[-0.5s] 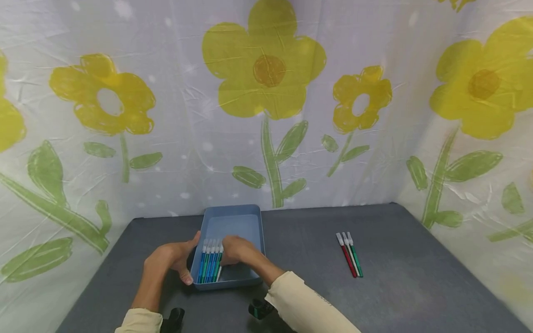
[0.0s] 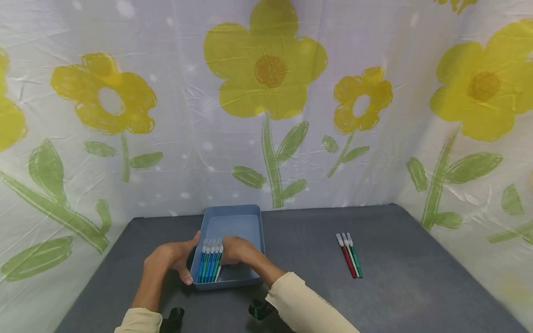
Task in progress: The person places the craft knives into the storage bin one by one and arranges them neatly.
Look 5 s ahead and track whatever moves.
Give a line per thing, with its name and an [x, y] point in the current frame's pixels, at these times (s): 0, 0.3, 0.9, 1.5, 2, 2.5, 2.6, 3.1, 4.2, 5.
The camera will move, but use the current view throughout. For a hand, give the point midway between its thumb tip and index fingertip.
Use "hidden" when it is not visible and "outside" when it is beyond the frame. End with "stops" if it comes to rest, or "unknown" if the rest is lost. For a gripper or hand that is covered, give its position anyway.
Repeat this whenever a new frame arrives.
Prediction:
red craft knife with white cap: [346, 256] [346, 256] [346, 256] [346, 256] [346, 256] [345, 257] [344, 256] [342, 252] [293, 241] [243, 254]
right hand: [219, 262] [224, 256] [256, 238] [306, 241] [337, 250] [339, 252] [338, 252] [337, 248] [292, 239] [240, 247]

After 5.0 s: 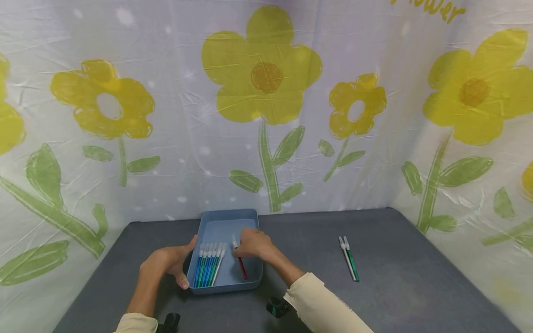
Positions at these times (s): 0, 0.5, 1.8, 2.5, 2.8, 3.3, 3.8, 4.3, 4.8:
red craft knife with white cap: [239, 257] [231, 263] [222, 264] stops
silver craft knife with white cap: [347, 259] [347, 259] [347, 259] [347, 259] [347, 259] [346, 258] [343, 255] [321, 245] [296, 242]
right hand: [237, 250] [229, 258] [267, 241] [336, 247] [341, 252] [342, 256] [337, 252] [320, 243] [297, 240]

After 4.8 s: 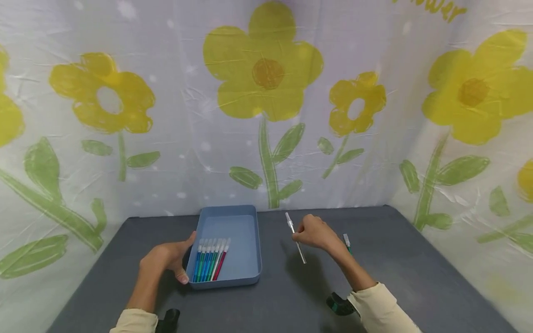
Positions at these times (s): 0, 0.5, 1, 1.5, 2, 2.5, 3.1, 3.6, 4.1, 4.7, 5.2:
silver craft knife with white cap: [296, 238] [257, 246] [237, 252] [232, 259] [224, 261] stops
right hand: [296, 236] [258, 242] [234, 249] [229, 255] [222, 258] [223, 259] [243, 247] [283, 239] [342, 242] [351, 248] [349, 250]

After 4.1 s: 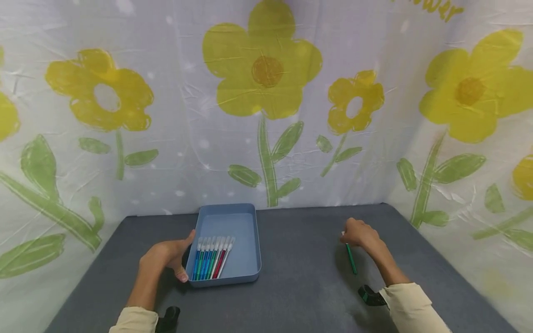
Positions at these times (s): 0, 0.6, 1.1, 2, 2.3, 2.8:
green craft knife with white cap: [350, 253] [350, 253] [350, 253] [349, 252] [339, 246] hidden
right hand: [340, 239] [349, 246] [347, 248] [345, 249] [334, 243] unknown

